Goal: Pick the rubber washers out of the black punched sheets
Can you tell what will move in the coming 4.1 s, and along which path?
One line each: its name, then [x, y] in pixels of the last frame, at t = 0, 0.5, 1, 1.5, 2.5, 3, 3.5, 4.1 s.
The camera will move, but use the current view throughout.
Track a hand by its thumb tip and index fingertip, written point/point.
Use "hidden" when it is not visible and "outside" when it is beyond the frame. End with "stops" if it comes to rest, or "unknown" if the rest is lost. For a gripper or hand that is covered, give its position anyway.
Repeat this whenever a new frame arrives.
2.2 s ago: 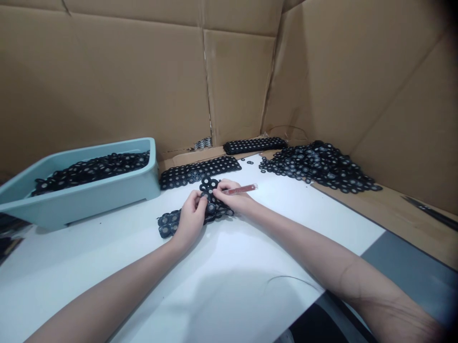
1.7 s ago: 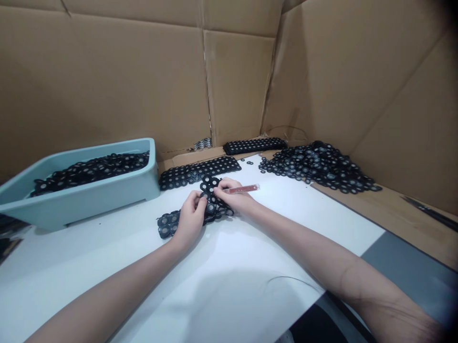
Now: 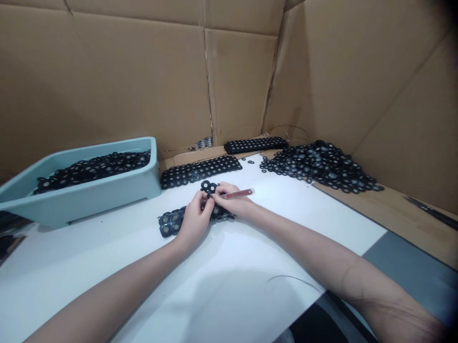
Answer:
slim red picking tool: [235, 194] [235, 195] [235, 195] [234, 194] [243, 189] [247, 185] stops
left hand: [213, 200]/[211, 206] [213, 200]/[211, 206] [213, 200]/[210, 206] [211, 198]/[210, 204] [213, 196]/[213, 196] stops
right hand: [214, 195]/[220, 203] [214, 195]/[220, 203] [214, 195]/[219, 203] [214, 191]/[222, 199] [219, 187]/[225, 195] [221, 184]/[228, 193] [221, 185]/[224, 195] [220, 187]/[224, 195]

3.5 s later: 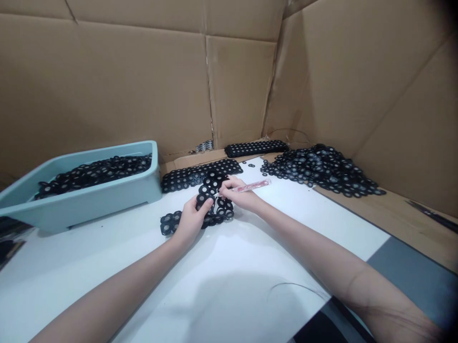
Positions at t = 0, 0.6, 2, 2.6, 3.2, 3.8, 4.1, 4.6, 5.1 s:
slim red picking tool: [249, 187] [247, 186] [241, 193] [243, 191] [245, 188] [239, 198] [248, 184] [247, 182] [251, 177]

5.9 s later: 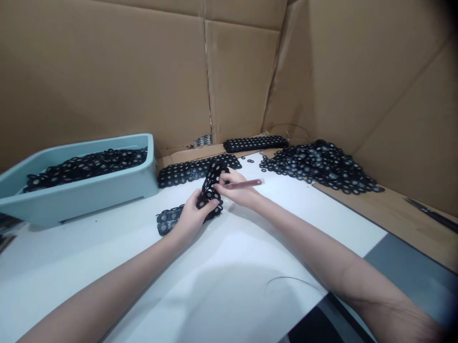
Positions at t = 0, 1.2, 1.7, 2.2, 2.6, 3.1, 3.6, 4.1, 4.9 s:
slim red picking tool: [243, 184] [248, 174] [248, 175] [242, 182] [237, 188] [246, 176] stops
left hand: [217, 200]/[213, 192] [219, 205]/[218, 200] [217, 204]/[216, 200] [216, 201]/[211, 201] [216, 200]/[211, 198] [218, 203]/[216, 199] [216, 202]/[214, 199] [216, 201]/[213, 199] [215, 199]/[213, 194]
right hand: [216, 185]/[226, 190] [226, 192]/[231, 193] [221, 191]/[230, 194] [217, 189]/[229, 191] [217, 187]/[227, 191] [221, 189]/[228, 193] [219, 187]/[227, 192] stops

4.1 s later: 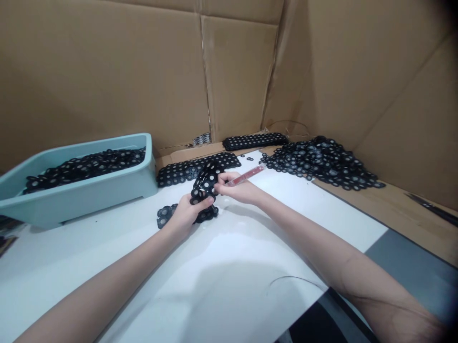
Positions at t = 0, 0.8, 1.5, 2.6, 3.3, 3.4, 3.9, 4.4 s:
black punched rubber sheet: [203, 193] [201, 192] [199, 190] [207, 200] stops
slim red picking tool: [244, 176] [244, 176] [243, 184] [251, 171] [249, 173] [247, 177] [242, 184] [247, 177]
left hand: [215, 199]/[212, 197] [214, 197]/[213, 193] [213, 196]/[212, 194] [203, 188]/[207, 186] [202, 187]/[210, 189] [205, 190]/[212, 190] [204, 192]/[203, 192] [205, 192]/[203, 186]
right hand: [216, 186]/[226, 190] [216, 186]/[226, 190] [213, 189]/[223, 193] [222, 173]/[231, 182] [218, 171]/[227, 182] [216, 175]/[224, 185] [212, 183]/[218, 189] [217, 179]/[226, 186]

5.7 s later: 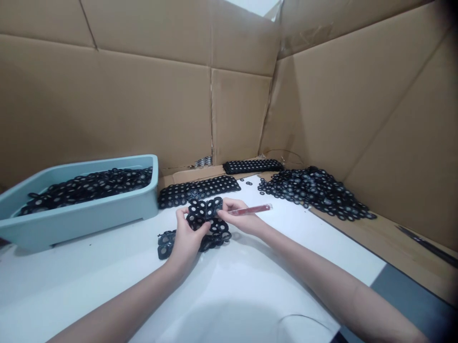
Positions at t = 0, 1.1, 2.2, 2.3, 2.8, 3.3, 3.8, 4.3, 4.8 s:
black punched rubber sheet: [211, 227] [213, 234] [213, 234] [213, 236] [215, 242] [216, 243] [218, 247] [220, 245] [214, 232]
slim red picking tool: [249, 211] [251, 208] [251, 211] [251, 216] [265, 197] [252, 206] [248, 229] [250, 229] [260, 201]
left hand: [209, 219]/[195, 210] [214, 222]/[210, 223] [216, 222]/[211, 216] [215, 223]/[209, 217] [222, 228]/[215, 219] [220, 226]/[214, 217] [216, 226]/[214, 223] [222, 224]/[215, 219] [211, 213]/[212, 213]
right hand: [220, 210]/[231, 214] [225, 210]/[235, 216] [223, 214]/[231, 221] [222, 218]/[228, 224] [236, 193]/[244, 203] [225, 213]/[235, 219] [221, 220]/[228, 227] [224, 215]/[231, 222] [230, 202]/[239, 211]

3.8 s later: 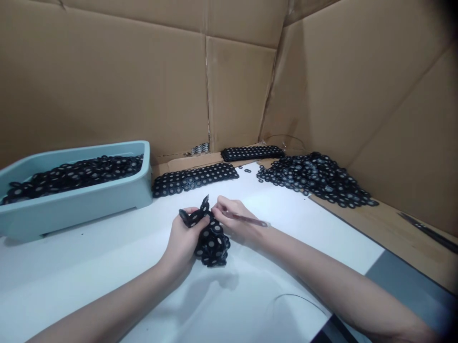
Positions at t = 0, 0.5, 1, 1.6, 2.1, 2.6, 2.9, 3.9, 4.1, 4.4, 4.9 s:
black punched rubber sheet: [211, 237] [214, 235] [208, 222] [211, 226] [212, 229] [214, 235] [216, 236] [218, 241] [219, 239] [221, 238] [221, 242]
slim red picking tool: [243, 218] [246, 218] [258, 189] [255, 194] [258, 190] [249, 202] [249, 207] [241, 215] [252, 200] [251, 203] [243, 214]
left hand: [210, 215]/[208, 213] [215, 214]/[209, 208] [204, 202]/[206, 202] [202, 206]/[204, 205] [200, 207]/[207, 202] [204, 208]/[207, 208] [205, 209]/[210, 214] [207, 214]/[212, 223] [206, 211]/[207, 224] [205, 209]/[208, 212] [208, 213]/[210, 218]
right hand: [215, 209]/[223, 216] [218, 204]/[226, 211] [225, 191]/[235, 200] [222, 193]/[233, 202] [224, 189]/[228, 200] [215, 203]/[225, 212] [217, 204]/[225, 215] [215, 205]/[224, 214] [220, 197]/[227, 209] [220, 198]/[228, 209] [214, 204]/[221, 212]

